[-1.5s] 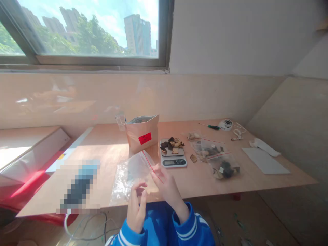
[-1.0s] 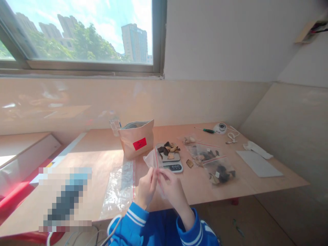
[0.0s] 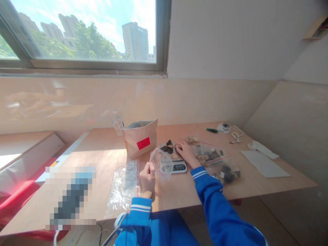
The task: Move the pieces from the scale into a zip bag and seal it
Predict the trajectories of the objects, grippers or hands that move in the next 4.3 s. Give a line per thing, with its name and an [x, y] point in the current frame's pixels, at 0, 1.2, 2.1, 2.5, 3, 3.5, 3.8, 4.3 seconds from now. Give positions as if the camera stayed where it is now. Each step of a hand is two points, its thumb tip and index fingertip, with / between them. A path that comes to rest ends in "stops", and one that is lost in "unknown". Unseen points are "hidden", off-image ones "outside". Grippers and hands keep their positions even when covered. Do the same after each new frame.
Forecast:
clear zip bag with red seal: [161, 164] [154, 165] [153, 164] [155, 165] [156, 165] [158, 165] [160, 167] hidden
left hand: [150, 164]/[151, 173] [143, 162]/[148, 169] [143, 162]/[147, 169] [146, 162]/[148, 170] [148, 163]/[150, 171] [147, 168]/[152, 175] [148, 168]/[153, 175] unknown
right hand: [177, 147]/[175, 144] [165, 149]/[161, 149] [173, 153]/[170, 151] [175, 156]/[173, 154] [167, 149]/[164, 146] [167, 151]/[165, 148] [167, 151]/[165, 150] [158, 141]/[155, 141]

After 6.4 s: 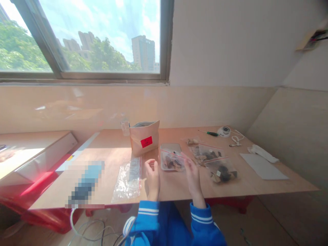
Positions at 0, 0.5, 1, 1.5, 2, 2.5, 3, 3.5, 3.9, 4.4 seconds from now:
clear zip bag with red seal: [173, 161] [172, 170] [171, 174] [175, 176] [173, 174] [173, 176] stops
left hand: [156, 161]/[155, 162] [158, 161]/[159, 165] [158, 165]/[158, 165] [151, 165]/[152, 166] [160, 166]/[161, 164] [161, 166]/[161, 166] [157, 167]/[156, 166] [156, 167]/[156, 167] [159, 168]/[159, 169] [162, 169]/[162, 170]
right hand: [184, 159]/[181, 153] [188, 164]/[180, 165] [187, 167]/[183, 168] [189, 167]/[187, 166] [188, 165]/[187, 164] [190, 165]/[186, 163] [188, 166]/[186, 165] [186, 166]/[185, 166] [185, 167]/[184, 167] [182, 167]/[181, 166]

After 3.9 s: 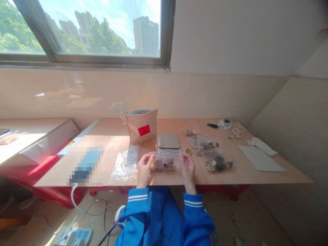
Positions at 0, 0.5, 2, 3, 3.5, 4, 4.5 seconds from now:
clear zip bag with red seal: [166, 163] [166, 163] [165, 164] [163, 165] [163, 165] [197, 162] [212, 162]
left hand: [154, 155]/[155, 156] [157, 156]/[158, 157] [159, 158]/[158, 157] [163, 159]/[162, 159] [161, 158]/[160, 157] [152, 154]/[157, 159] [146, 154]/[150, 159]
right hand: [180, 155]/[179, 155] [178, 155]/[177, 154] [173, 156]/[172, 156] [165, 158]/[165, 159] [165, 157]/[164, 157] [206, 150]/[200, 155] [205, 158]/[217, 152]

